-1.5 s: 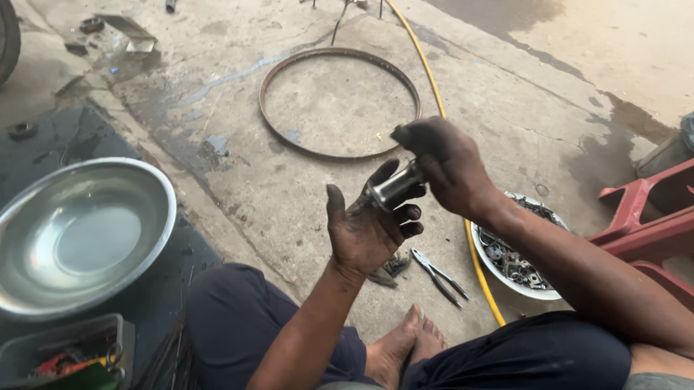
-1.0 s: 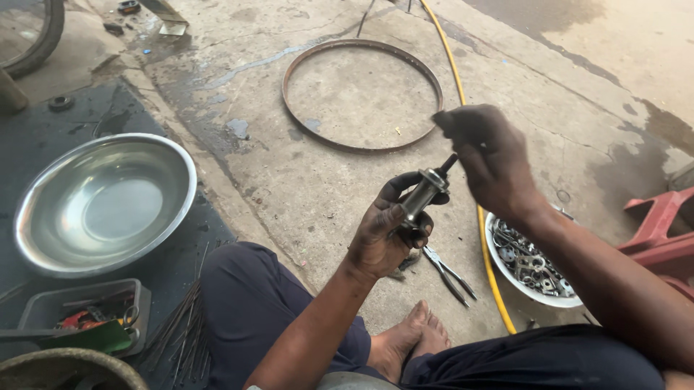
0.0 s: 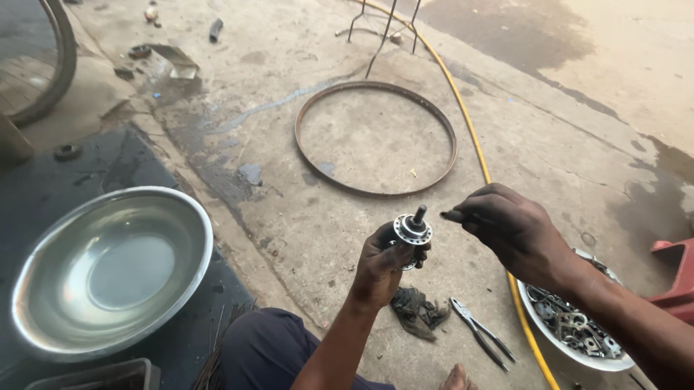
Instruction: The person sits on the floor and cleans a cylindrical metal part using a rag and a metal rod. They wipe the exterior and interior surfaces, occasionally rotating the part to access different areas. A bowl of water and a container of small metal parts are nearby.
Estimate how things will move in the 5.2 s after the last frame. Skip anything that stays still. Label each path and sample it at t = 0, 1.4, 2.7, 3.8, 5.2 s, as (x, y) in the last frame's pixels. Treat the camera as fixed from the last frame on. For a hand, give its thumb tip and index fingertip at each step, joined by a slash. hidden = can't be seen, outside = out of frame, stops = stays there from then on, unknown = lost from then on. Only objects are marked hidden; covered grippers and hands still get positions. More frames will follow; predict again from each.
dark rod-shaped cleaning brush: (499, 225) (484, 202) (509, 208) (493, 225) (501, 231)
left hand: (408, 244)/(417, 228) (400, 262)/(406, 237) (398, 251)/(402, 232) (416, 248)/(415, 230) (409, 244)/(408, 231)
right hand: (469, 227)/(461, 212) (445, 223)/(435, 217) (445, 236)/(430, 226) (468, 247)/(448, 227) (457, 245)/(449, 229)

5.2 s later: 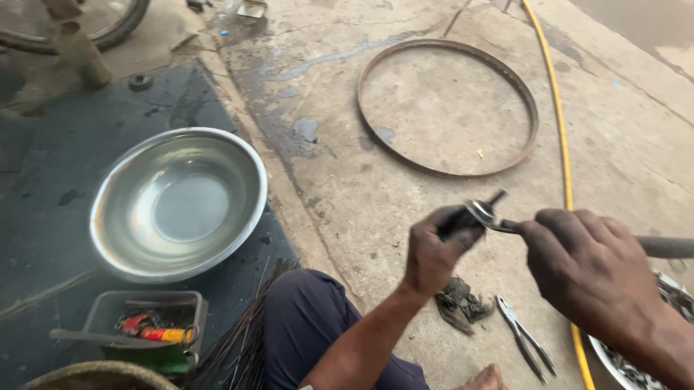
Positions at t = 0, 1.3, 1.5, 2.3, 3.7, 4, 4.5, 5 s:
silver bicycle wheel hub: (466, 220) (478, 227) (484, 227) (453, 206) (478, 245) (481, 248) (484, 262) (487, 265)
dark rod-shaped cleaning brush: (602, 241) (541, 240) (553, 240) (556, 238) (546, 267) (573, 237) (600, 199) (583, 219)
left hand: (476, 232)/(476, 216) (488, 236)/(491, 229) (489, 238)/(495, 226) (467, 219)/(462, 200) (491, 262)/(487, 232) (490, 271)/(491, 234) (488, 274)/(500, 248) (492, 278)/(499, 248)
right hand: (536, 245)/(529, 225) (512, 239)/(508, 211) (513, 238)/(511, 213) (514, 232)/(507, 213) (513, 232)/(503, 220) (552, 205)/(539, 188) (531, 226)/(512, 220) (537, 237)/(525, 224)

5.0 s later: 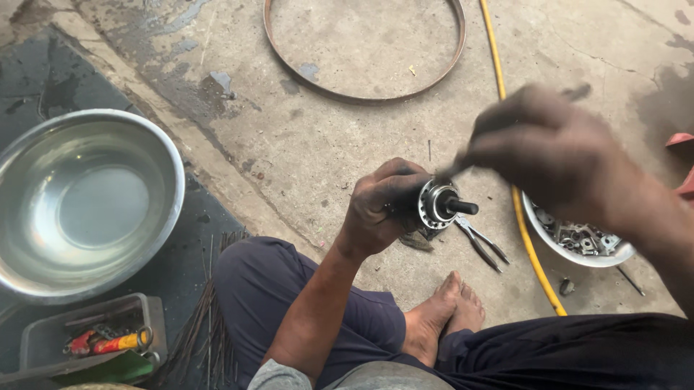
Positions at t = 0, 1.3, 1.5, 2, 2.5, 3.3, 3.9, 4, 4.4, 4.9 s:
silver bicycle wheel hub: (427, 204) (424, 201) (428, 206) (421, 199) (420, 198) (418, 198) (402, 182) (404, 181) (410, 177) (407, 172)
dark rod-shaped cleaning brush: (515, 132) (512, 136) (501, 157) (488, 146) (507, 144) (519, 139) (492, 162) (495, 181) (466, 212) (474, 223)
left hand: (435, 215)/(436, 184) (437, 219)/(424, 184) (438, 219)/(424, 181) (433, 215)/(418, 172) (433, 216)/(420, 180) (434, 212)/(420, 181) (414, 202)/(391, 165) (415, 196)/(393, 163) (417, 194)/(398, 161) (415, 188)/(398, 157)
right hand: (471, 163)/(456, 152) (473, 162)/(462, 150) (456, 178)/(440, 167) (454, 182)/(432, 176) (471, 164)/(457, 151) (472, 153)/(462, 138) (480, 159)/(466, 161) (470, 172)/(455, 174) (423, 201)/(417, 197) (444, 199)/(435, 204)

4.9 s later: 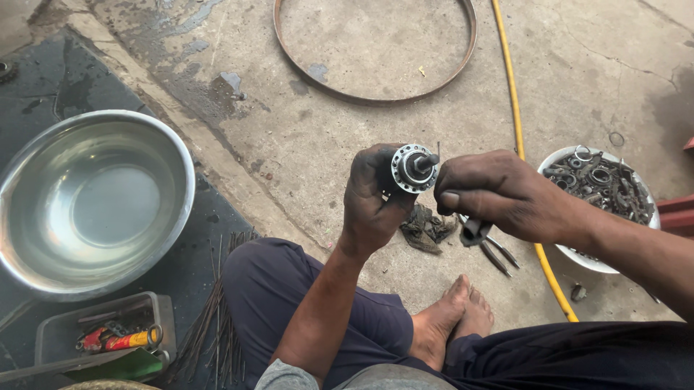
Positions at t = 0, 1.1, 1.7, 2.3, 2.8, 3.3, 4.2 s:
silver bicycle wheel hub: (410, 171) (417, 177) (411, 170) (437, 197) (462, 227) (458, 224) (407, 168)
dark rod-shaped cleaning brush: (477, 222) (496, 183) (505, 181) (505, 160) (513, 154) (473, 136) (512, 159)
left hand: (418, 187)/(401, 155) (430, 192)/(420, 166) (417, 186)/(403, 156) (447, 216)/(450, 179) (465, 247)/(479, 211) (455, 242)/(472, 203) (409, 183)/(401, 149)
right hand: (447, 197)/(438, 203) (474, 147)/(469, 162) (472, 124)/(456, 155) (502, 92)/(472, 137) (583, 63)/(493, 128) (483, 151)/(442, 157) (476, 170)/(471, 146)

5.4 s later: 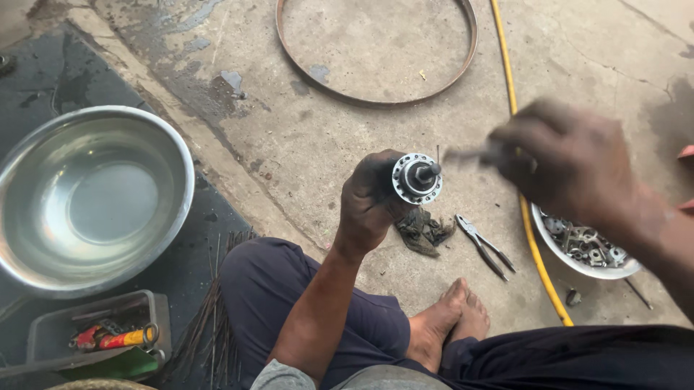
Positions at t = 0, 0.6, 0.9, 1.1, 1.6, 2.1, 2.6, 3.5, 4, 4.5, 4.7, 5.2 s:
silver bicycle wheel hub: (414, 180) (415, 182) (418, 186) (416, 181) (403, 171) (376, 165) (406, 164) (401, 167) (405, 178) (413, 182) (410, 180) (420, 189)
dark rod-shaped cleaning brush: (520, 155) (526, 139) (526, 124) (496, 170) (463, 189) (499, 157) (497, 199) (481, 191) (490, 178) (473, 182) (477, 185) (480, 182)
left hand: (415, 200)/(407, 164) (416, 200)/(406, 166) (419, 208)/(408, 169) (417, 201)/(407, 165) (411, 181)/(387, 154) (388, 172)/(372, 145) (408, 179)/(398, 152) (413, 178)/(401, 155) (415, 195)/(392, 161) (422, 191)/(399, 163) (425, 191)/(406, 165) (427, 210)/(413, 172)
right hand: (474, 164)/(487, 143) (472, 167)/(485, 145) (485, 137)/(490, 118) (480, 173)/(460, 126) (450, 192)/(423, 131) (466, 157)/(431, 131) (459, 184)/(428, 168) (463, 188)/(417, 163) (475, 189)/(437, 150) (456, 194)/(425, 141) (459, 195)/(430, 143) (473, 183)/(455, 137)

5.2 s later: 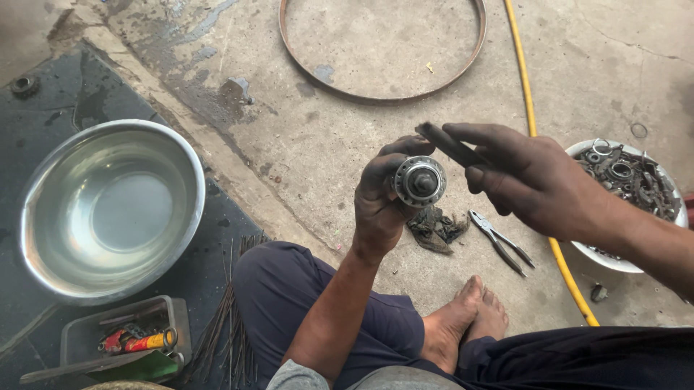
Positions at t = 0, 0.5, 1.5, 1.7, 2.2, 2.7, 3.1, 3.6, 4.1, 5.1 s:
silver bicycle wheel hub: (418, 182) (431, 186) (428, 185) (408, 177) (396, 178) (404, 179) (387, 161) (391, 171) (377, 181) (386, 166)
dark rod-shaped cleaning brush: (484, 171) (472, 175) (474, 172) (504, 149) (468, 189) (498, 160) (486, 193) (494, 206) (489, 162) (439, 241)
left hand: (426, 203)/(409, 164) (430, 199)/(422, 166) (423, 197)/(418, 164) (405, 201)/(400, 161) (396, 195)/(398, 161) (396, 191)/(392, 156) (364, 166)/(386, 138) (378, 184)/(394, 155) (364, 200)/(384, 161) (391, 178)/(384, 151)
right hand: (476, 172)/(456, 124) (459, 191)/(421, 136) (468, 174)/(427, 125) (488, 152)/(462, 97) (466, 197)/(429, 143) (484, 164)/(464, 119) (470, 206)/(421, 181) (495, 203)/(436, 196) (487, 175)/(457, 134) (413, 199)/(415, 175)

